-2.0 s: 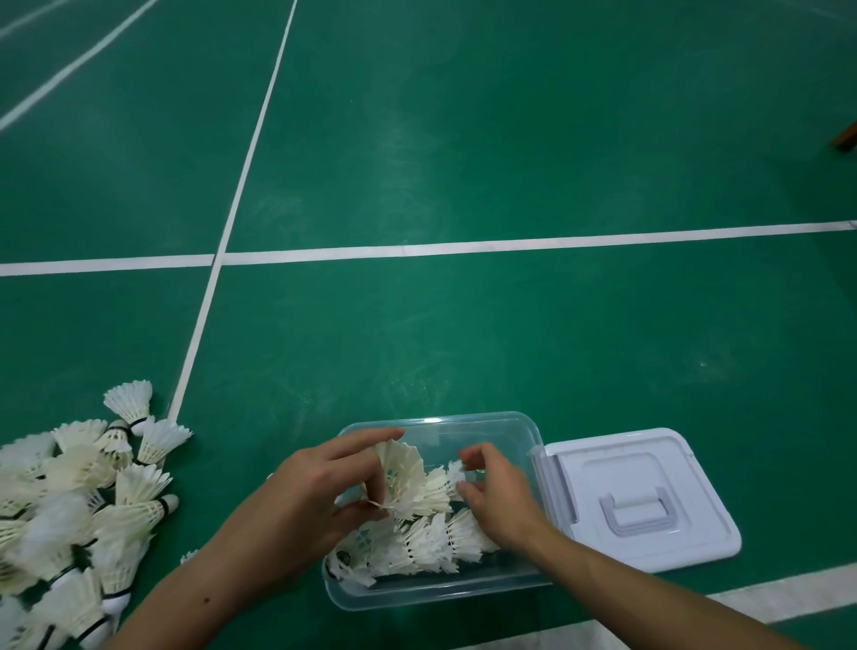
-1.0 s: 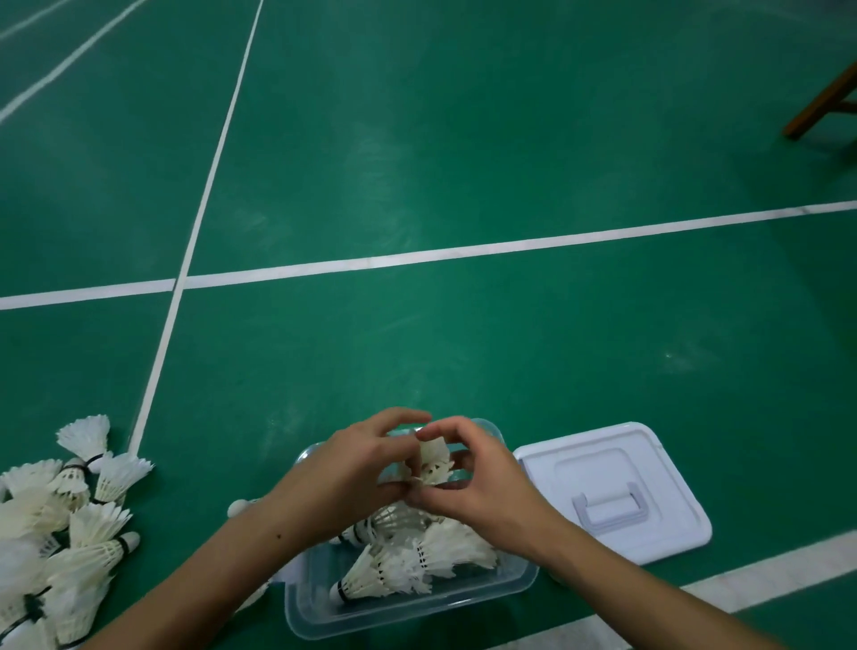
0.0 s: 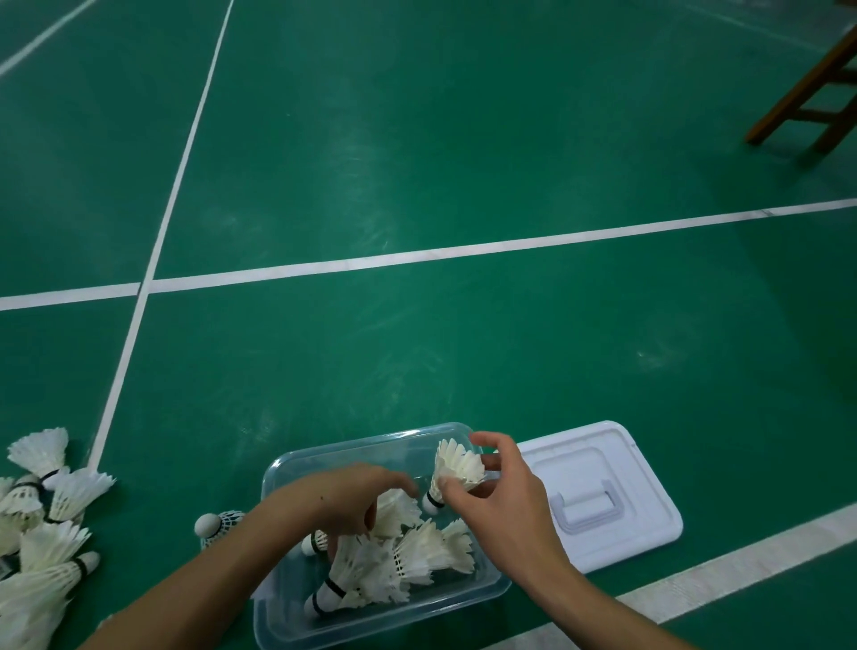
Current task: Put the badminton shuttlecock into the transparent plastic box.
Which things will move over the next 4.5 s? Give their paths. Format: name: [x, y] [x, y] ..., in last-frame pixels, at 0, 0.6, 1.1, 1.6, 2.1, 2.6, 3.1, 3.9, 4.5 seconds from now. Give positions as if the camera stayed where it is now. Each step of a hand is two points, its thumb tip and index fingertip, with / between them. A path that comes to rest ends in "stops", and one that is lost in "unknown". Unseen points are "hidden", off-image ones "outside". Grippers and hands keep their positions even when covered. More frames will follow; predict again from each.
white feather shuttlecock: [453, 473] [418, 488] [410, 494] [416, 497] hidden hidden hidden hidden hidden
white feather shuttlecock: [347, 566] [323, 571] [331, 571] [343, 550] [433, 493] [488, 462] [476, 463] [418, 486] [434, 493]
left hand: [365, 522]/[418, 485] [344, 525]/[386, 493] [346, 530]/[397, 486] [365, 505]/[393, 457] [428, 456]/[433, 414] [451, 510]/[439, 455] [441, 509]/[433, 454] [419, 508]/[427, 456] [445, 499]/[445, 457]
right hand: [443, 478]/[470, 437] [405, 500]/[431, 471] [401, 501]/[407, 498] [410, 502]/[432, 460] [409, 525]/[432, 473] [469, 473]/[492, 433] [460, 477]/[485, 434] [410, 492]/[433, 458] [455, 485]/[469, 439]

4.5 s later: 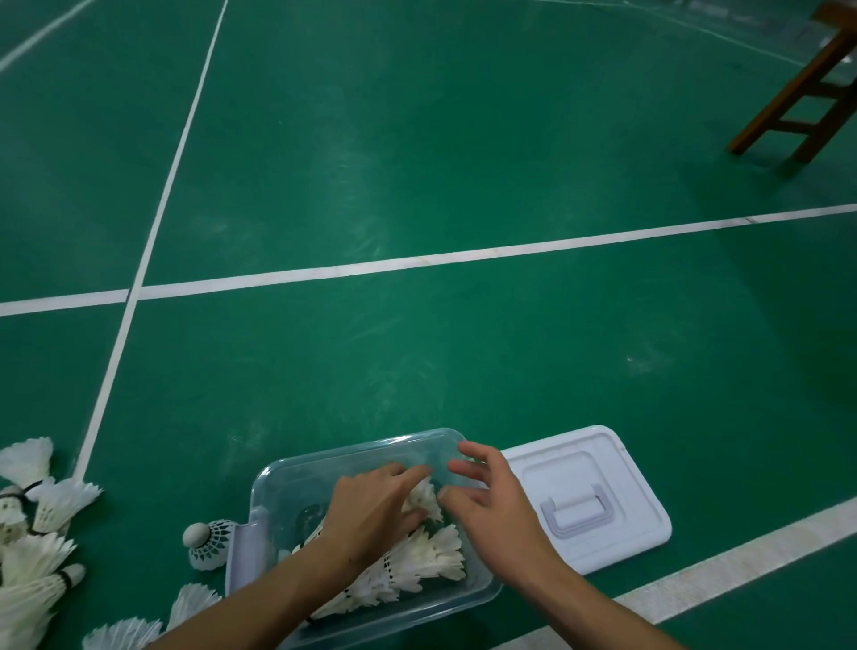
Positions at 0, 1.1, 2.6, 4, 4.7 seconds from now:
white feather shuttlecock: [208, 543] [208, 543] [270, 455] [313, 563] [313, 571]
white feather shuttlecock: [193, 606] [193, 606] [244, 535] [223, 552] [322, 496]
white feather shuttlecock: [122, 637] [122, 637] [161, 558] [156, 582] [274, 505]
left hand: [435, 505]/[435, 462] [66, 613]/[29, 555] [240, 592]/[235, 512] [223, 597]/[215, 541] [323, 550]/[306, 480]
right hand: [444, 491]/[459, 444] [143, 534]/[139, 472] [279, 483]/[240, 442] [312, 570]/[336, 551] [318, 523]/[334, 472]

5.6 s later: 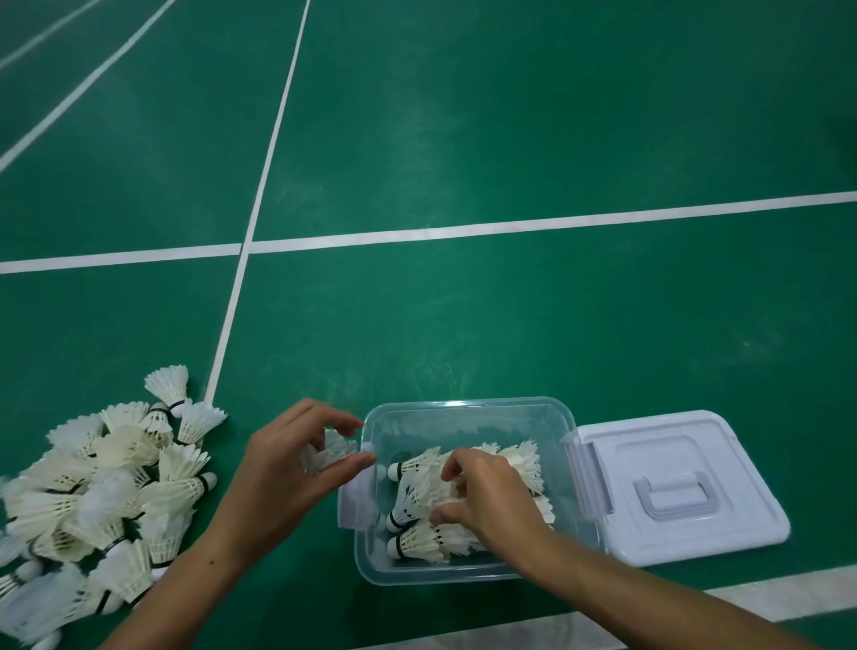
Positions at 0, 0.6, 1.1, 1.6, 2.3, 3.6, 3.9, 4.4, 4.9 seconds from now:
white feather shuttlecock: [328, 453] [405, 446] [446, 441] [487, 449] [465, 486] hidden hidden hidden hidden
white feather shuttlecock: [181, 462] [181, 462] [181, 462] [181, 462] [181, 462] [181, 462] [181, 462] [186, 464] [221, 440]
white feather shuttlecock: [177, 492] [177, 492] [177, 492] [177, 492] [177, 492] [177, 492] [177, 492] [194, 496] [210, 488]
left hand: [372, 461]/[361, 432] [437, 469]/[432, 360] [480, 484]/[461, 335] [446, 491]/[432, 420] [443, 490]/[454, 434] [130, 503]/[69, 465] [164, 513]/[114, 472] [220, 508]/[166, 478] [222, 491]/[184, 490]
right hand: [423, 514]/[442, 473] [417, 462]/[433, 421] [443, 463]/[453, 425] [494, 455]/[507, 436] [459, 509]/[478, 467] [198, 447]/[209, 390] [177, 457]/[176, 418] [199, 466]/[166, 458] [233, 438]/[211, 414]

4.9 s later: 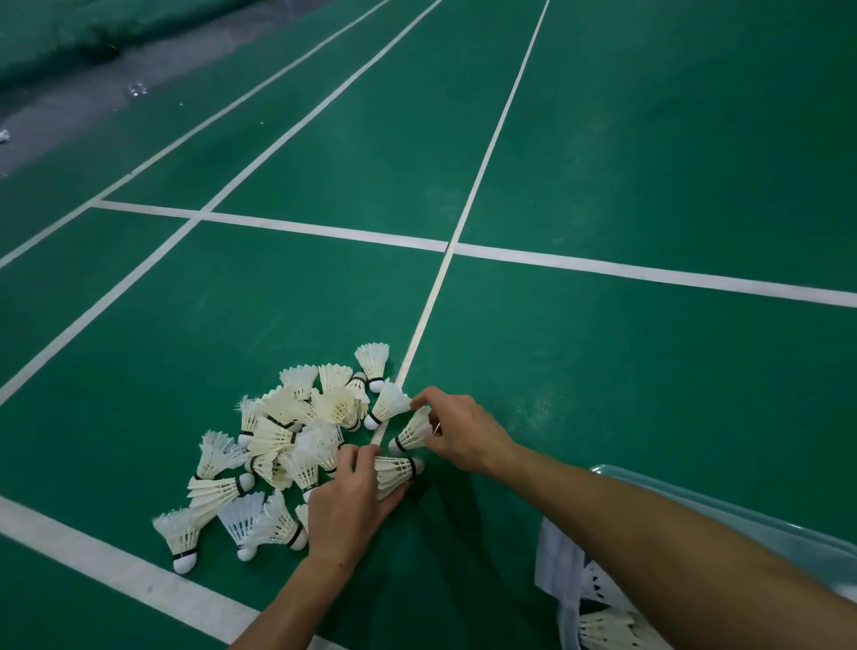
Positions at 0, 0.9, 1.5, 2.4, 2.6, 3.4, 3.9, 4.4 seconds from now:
white feather shuttlecock: [415, 432] [853, 568] [700, 598] hidden hidden hidden hidden hidden
white feather shuttlecock: [395, 473] [723, 626] outside outside outside outside outside outside
white feather shuttlecock: hidden outside outside [619, 643] [638, 649] outside outside outside
left hand: [407, 482]/[373, 465] [684, 641]/[658, 557] outside/[684, 589] [756, 649]/[737, 522] outside/[752, 482] outside/[789, 550] [738, 623]/[738, 549] outside/[750, 533]
right hand: [429, 435]/[414, 404] outside [717, 639]/[709, 574] [748, 618]/[750, 537] [779, 612]/[766, 556] outside/[856, 595] outside/[752, 570] outside/[724, 531]

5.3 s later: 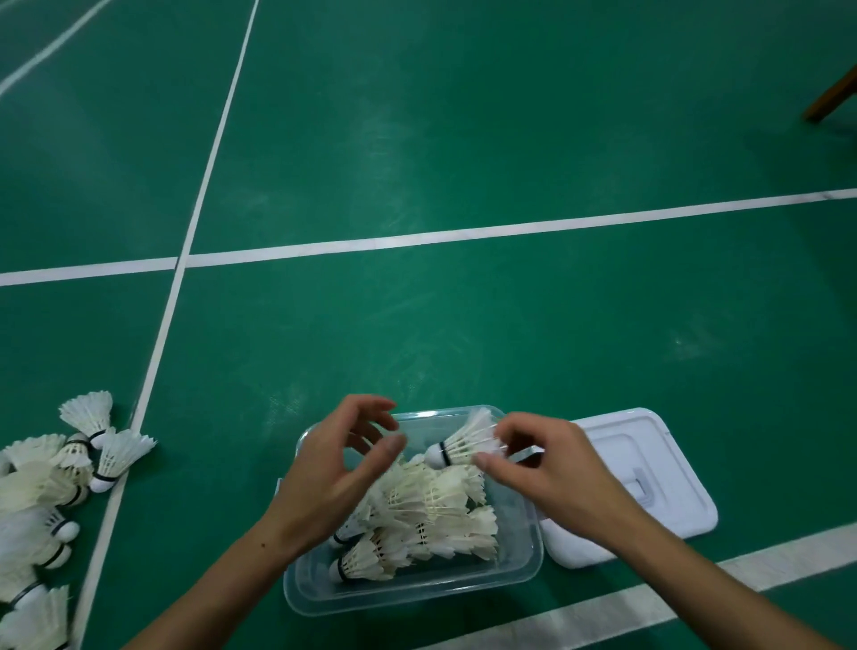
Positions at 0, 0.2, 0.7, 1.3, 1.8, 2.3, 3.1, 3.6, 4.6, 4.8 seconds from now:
white feather shuttlecock: [465, 441] [498, 446] [488, 466] [445, 477] [459, 478] hidden hidden hidden hidden hidden
white feather shuttlecock: [119, 457] [119, 457] [119, 457] [119, 457] [119, 457] [119, 457] [98, 454] [104, 468] [413, 422] [388, 464]
white feather shuttlecock: hidden hidden hidden hidden hidden hidden hidden [32, 530] [251, 500] [262, 484]
white feather shuttlecock: hidden hidden hidden hidden hidden hidden hidden [31, 569] [198, 585] [216, 562]
left hand: [400, 437]/[396, 413] [470, 524]/[454, 460] [447, 510]/[442, 454] [452, 504]/[445, 454] [455, 510]/[438, 441] [297, 462]/[282, 418] [70, 499]/[18, 483] [61, 498]/[38, 504] [286, 489]/[278, 448] [289, 474]/[282, 440]
right hand: [476, 457]/[495, 460] [508, 461]/[520, 467] [490, 477]/[510, 481] [452, 504]/[450, 469] [462, 499]/[474, 438] [375, 459]/[375, 396] [105, 463]/[101, 420] [122, 456]/[96, 435] [433, 434]/[427, 377] [414, 477]/[404, 421]

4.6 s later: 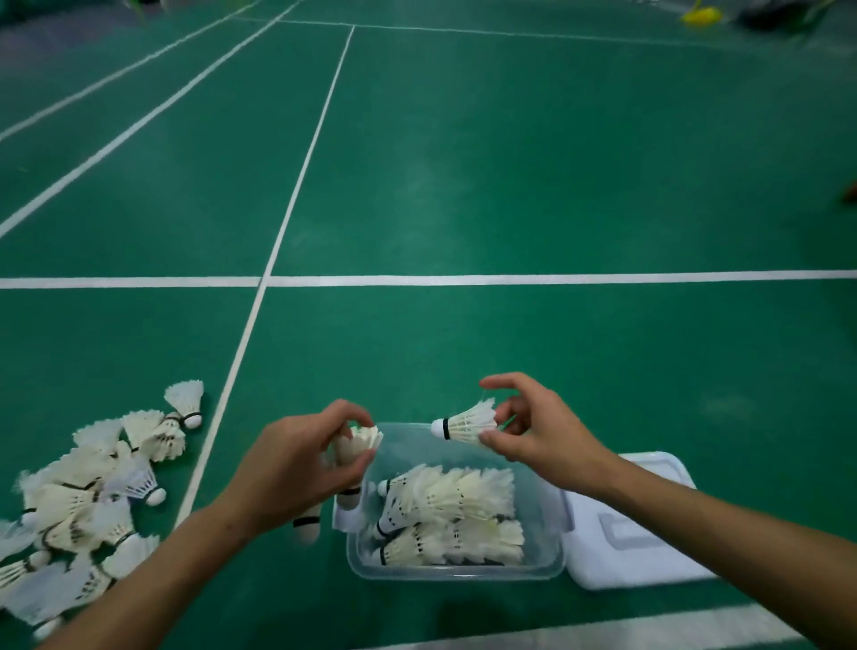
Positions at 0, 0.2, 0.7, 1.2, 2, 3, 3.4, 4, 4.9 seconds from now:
white feather shuttlecock: [467, 423] [441, 459] [397, 540] [400, 530] hidden [394, 531] hidden hidden hidden
white feather shuttlecock: [354, 457] [356, 452] [346, 466] [356, 469] [406, 493] [424, 525] [410, 525] stops
white feather shuttlecock: [307, 517] [316, 506] [306, 518] [316, 522] [361, 542] [332, 532] [327, 535] [383, 478] [453, 526]
left hand: [373, 457]/[367, 427] [372, 448]/[366, 423] [358, 460]/[354, 439] [371, 469]/[368, 446] [427, 522]/[445, 432] [389, 500]/[392, 425] [384, 498]/[387, 428] [423, 465]/[425, 407] [404, 567]/[413, 508]
right hand: [483, 435]/[481, 389] [461, 472]/[457, 425] [415, 552]/[409, 506] [411, 558]/[400, 510] [422, 489]/[424, 449] [412, 553]/[427, 493] [399, 553]/[415, 490] [410, 509]/[422, 452] [439, 545]/[442, 493]

